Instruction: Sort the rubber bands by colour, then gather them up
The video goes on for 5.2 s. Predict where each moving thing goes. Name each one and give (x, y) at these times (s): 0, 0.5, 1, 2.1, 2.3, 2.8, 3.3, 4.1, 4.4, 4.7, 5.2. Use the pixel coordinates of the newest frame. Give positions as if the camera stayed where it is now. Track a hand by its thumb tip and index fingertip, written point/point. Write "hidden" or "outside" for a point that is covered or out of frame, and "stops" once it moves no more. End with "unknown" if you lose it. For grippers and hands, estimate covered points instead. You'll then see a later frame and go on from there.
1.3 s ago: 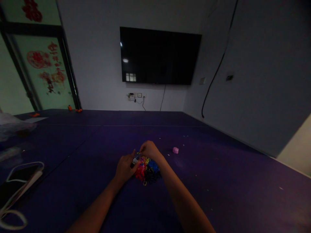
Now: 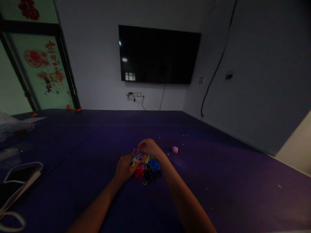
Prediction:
small clear plastic bottle: (134, 161) (131, 161) (130, 161) (126, 153) (121, 151) (127, 152) (132, 155) (132, 158) (133, 158) stops
left hand: (138, 162)/(137, 150) (134, 160)/(134, 152) (135, 161)/(135, 152) (129, 153)/(125, 147) (125, 151)/(121, 145) (130, 153)/(126, 146) (134, 157)/(132, 147) (136, 158)/(133, 148) (136, 159)/(134, 149) stops
right hand: (139, 152)/(137, 149) (134, 166)/(131, 164) (134, 161)/(134, 162) (133, 163)/(133, 159) (128, 176)/(129, 163) (135, 171)/(132, 165) (141, 160)/(138, 159) (138, 150)/(135, 148) (140, 151)/(136, 153) (140, 153)/(137, 154) (142, 150)/(137, 149)

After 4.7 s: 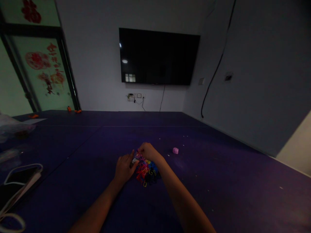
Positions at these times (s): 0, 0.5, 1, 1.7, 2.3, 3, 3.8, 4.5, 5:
small clear plastic bottle: (134, 160) (135, 161) (135, 160) (120, 151) (118, 150) (109, 150) (99, 150) (127, 152) (136, 159)
left hand: (137, 161)/(136, 150) (137, 162)/(137, 151) (137, 162)/(136, 151) (123, 152)/(119, 146) (121, 151)/(116, 146) unknown
right hand: (140, 154)/(137, 156) (142, 152)/(137, 150) (143, 152)/(137, 149) (134, 170)/(131, 165) (137, 175)/(134, 172) (138, 175)/(134, 175) (119, 158)/(114, 155) (145, 162)/(142, 161) (148, 180)/(144, 165)

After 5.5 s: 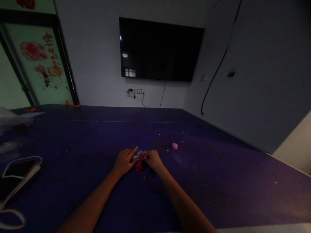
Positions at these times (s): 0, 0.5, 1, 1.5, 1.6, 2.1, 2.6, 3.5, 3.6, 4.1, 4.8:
left hand: (139, 159)/(138, 148) (140, 160)/(139, 151) (140, 161)/(139, 153) (139, 161)/(139, 152) (139, 160)/(139, 152) (139, 160)/(139, 152) (140, 161)/(140, 152) (140, 162)/(140, 152) (140, 162)/(140, 153) (141, 164)/(141, 155) (139, 160)/(138, 152)
right hand: (147, 160)/(143, 160) (147, 153)/(143, 152) (144, 155)/(142, 152) (144, 154)/(140, 155) (144, 155)/(140, 155) (144, 154)/(140, 153) (144, 153)/(144, 153) (144, 153)/(144, 152) (144, 153)/(145, 151) (144, 157)/(143, 152) (146, 151)/(143, 148)

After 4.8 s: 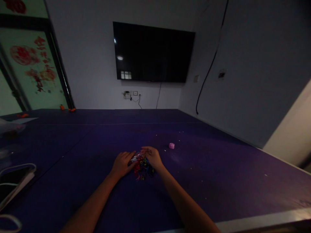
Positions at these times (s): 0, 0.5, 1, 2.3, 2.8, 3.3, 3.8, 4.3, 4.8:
small clear plastic bottle: (134, 159) (133, 157) (128, 150) (132, 154) (134, 157) (135, 160) (135, 159) (135, 159) (135, 162)
left hand: (137, 161)/(136, 153) (136, 159)/(134, 151) (130, 154)/(128, 146) (134, 157)/(133, 149) (136, 160)/(136, 152) (138, 163)/(137, 155) (137, 161)/(137, 154) (137, 162)/(137, 154) (139, 164)/(139, 156)
right hand: (143, 152)/(141, 149) (145, 154)/(142, 150) (141, 154)/(139, 151) (140, 160)/(136, 162) (143, 155)/(140, 153) (142, 157)/(140, 152) (142, 156)/(139, 155) (144, 157)/(141, 154) (144, 159)/(142, 155)

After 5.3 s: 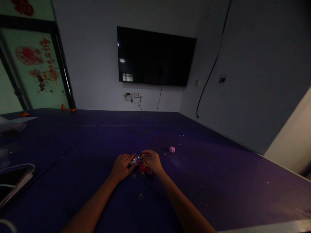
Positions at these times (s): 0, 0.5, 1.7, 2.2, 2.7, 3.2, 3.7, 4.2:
small clear plastic bottle: (135, 161) (125, 151) (122, 150) (125, 151) (132, 156) stops
left hand: (137, 164)/(136, 156) (127, 153)/(125, 147) (124, 152)/(121, 148) (127, 153)/(125, 148) (133, 159)/(132, 151) stops
right hand: (144, 158)/(141, 154) (148, 160)/(142, 155) (145, 169)/(146, 163) (143, 173)/(145, 169) (144, 165)/(141, 164) (140, 154)/(138, 151) (140, 156)/(137, 151) (139, 153)/(135, 148)

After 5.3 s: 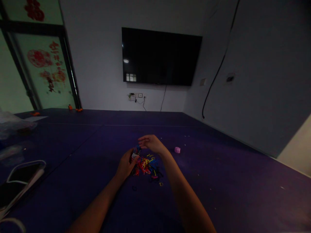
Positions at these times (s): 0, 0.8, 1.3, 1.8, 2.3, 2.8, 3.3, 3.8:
small clear plastic bottle: (135, 154) (133, 152) (121, 148) (123, 148) (123, 147) (125, 148) (127, 149) (129, 150)
bunch of colourful rubber bands: (147, 167) (147, 167) (141, 169) (147, 163) (151, 164) (149, 165) (147, 165) (145, 167)
left hand: (137, 156)/(136, 149) (135, 155)/(133, 148) (126, 149)/(123, 147) (127, 149)/(124, 147) (127, 149)/(123, 147) (129, 150)/(125, 147) (130, 151)/(126, 147) (131, 152)/(128, 147)
right hand: (143, 146)/(137, 142) (136, 152)/(133, 146) (135, 161)/(132, 157) (138, 173)/(133, 167) (134, 165)/(133, 159) (155, 168)/(161, 160) (151, 150)/(150, 146) (140, 165)/(140, 155)

